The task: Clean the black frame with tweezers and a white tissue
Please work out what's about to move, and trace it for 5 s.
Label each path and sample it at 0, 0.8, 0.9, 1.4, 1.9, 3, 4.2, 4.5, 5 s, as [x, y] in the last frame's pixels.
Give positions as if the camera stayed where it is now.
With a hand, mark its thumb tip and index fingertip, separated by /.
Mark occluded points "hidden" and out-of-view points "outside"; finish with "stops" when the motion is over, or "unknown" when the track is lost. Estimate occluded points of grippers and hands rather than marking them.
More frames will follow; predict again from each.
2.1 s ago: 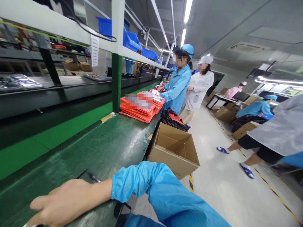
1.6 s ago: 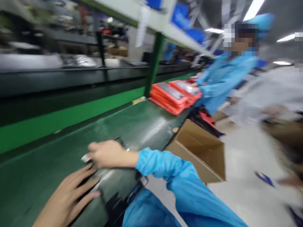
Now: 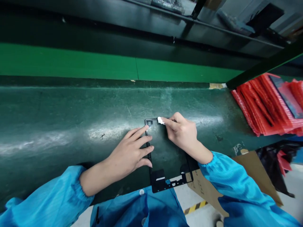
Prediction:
black rectangular frame: [168, 155] [171, 128] [171, 128] [171, 127] [170, 127] [172, 141] [171, 140] [174, 138] [174, 134]
white tissue: [160, 120] [148, 129] [150, 123] [155, 110] [152, 119] [151, 138] [172, 121] [164, 124] [156, 127]
left hand: [153, 166]/[153, 149] [149, 148]/[151, 139] [149, 149]/[151, 139] [149, 150]/[151, 140] [149, 150]/[151, 139] [151, 162]/[150, 159] [153, 163]/[153, 152] [153, 164]/[157, 155] [152, 156]/[153, 143]
right hand: [168, 122]/[160, 119] [157, 128]/[149, 126] [157, 123]/[150, 120] [161, 112]/[155, 110] [158, 120]/[152, 119] [160, 138]/[150, 136] [179, 123]/[173, 120] [172, 126]/[165, 122] [165, 129]/[157, 125]

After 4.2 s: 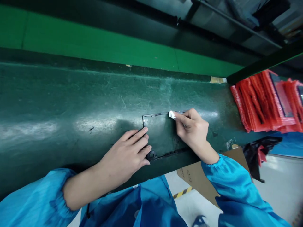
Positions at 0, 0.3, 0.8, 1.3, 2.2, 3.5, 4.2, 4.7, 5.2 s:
black rectangular frame: [169, 135] [173, 134] [173, 129] [173, 131] [172, 131] [169, 132] [169, 132] [170, 132] [169, 136]
white tissue: [172, 115] [162, 118] [155, 122] [152, 126] [155, 122] [158, 124] [153, 128] [174, 108] [155, 134]
left hand: [149, 159]/[150, 148] [150, 160]/[154, 151] [149, 152]/[150, 138] [149, 153]/[149, 140] [148, 152]/[150, 141] [147, 152]/[149, 143] [146, 153]/[149, 144] [148, 158]/[152, 148] [156, 165]/[156, 153]
right hand: [179, 118]/[173, 114] [171, 120]/[164, 115] [164, 123]/[155, 119] [162, 127]/[153, 123] [165, 123]/[157, 120] [166, 126]/[159, 122] [163, 129]/[155, 125] [180, 111]/[174, 108] [165, 136]/[156, 131]

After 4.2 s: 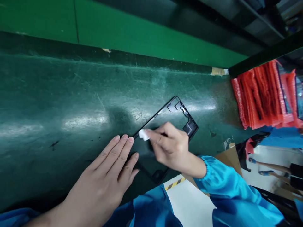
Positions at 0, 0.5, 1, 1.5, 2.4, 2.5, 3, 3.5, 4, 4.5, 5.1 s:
black rectangular frame: [163, 139] [164, 140] [163, 142] [163, 144] [164, 149] [164, 149] [164, 151] [165, 152] [163, 152] [162, 153] [162, 158]
white tissue: [143, 134] [170, 108] [146, 142] [144, 118] [143, 112] [143, 109] [146, 134] [142, 119] [144, 128] [142, 131] [143, 148]
left hand: [133, 169]/[138, 155] [135, 177]/[141, 160] [147, 182]/[147, 165] [144, 182]/[145, 165] [146, 190]/[146, 168] [145, 189]/[146, 169] [145, 178]/[148, 154] [145, 178]/[148, 155] [145, 177]/[148, 154] [145, 176]/[147, 153] [143, 183]/[147, 162]
right hand: [156, 135]/[145, 131] [176, 111]/[169, 107] [158, 143]/[147, 139] [154, 120]/[145, 117] [153, 115]/[145, 111] [152, 110]/[144, 108] [157, 137]/[145, 131] [152, 119]/[143, 116] [154, 128]/[144, 123] [155, 132]/[145, 126] [150, 154]/[143, 146]

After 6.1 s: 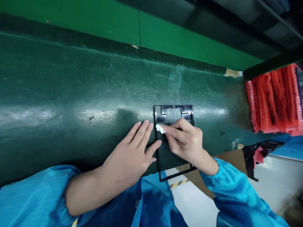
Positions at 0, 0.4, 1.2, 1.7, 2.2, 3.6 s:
black rectangular frame: [175, 141] [176, 143] [176, 143] [175, 142] [180, 154] outside
white tissue: [160, 129] [160, 125] [163, 164] [161, 154] [211, 134] [223, 144]
left hand: [155, 157]/[159, 140] [158, 155]/[159, 131] [159, 166]/[160, 121] [158, 165]/[158, 119] [157, 168]/[167, 132] [252, 161]/[258, 141]
right hand: [169, 130]/[161, 127] [169, 127]/[160, 122] [172, 165]/[163, 162] [169, 155]/[160, 150] [213, 137]/[207, 131] [293, 148]/[242, 127]

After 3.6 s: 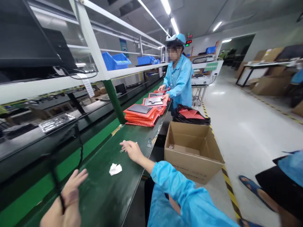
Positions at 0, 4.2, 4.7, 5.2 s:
right hand: [124, 142]/[120, 149] outside/[78, 210] outside outside

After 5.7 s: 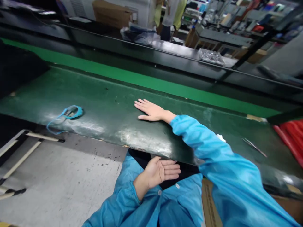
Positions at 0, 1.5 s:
right hand: [140, 122]/[136, 109] [161, 170]/[166, 148]

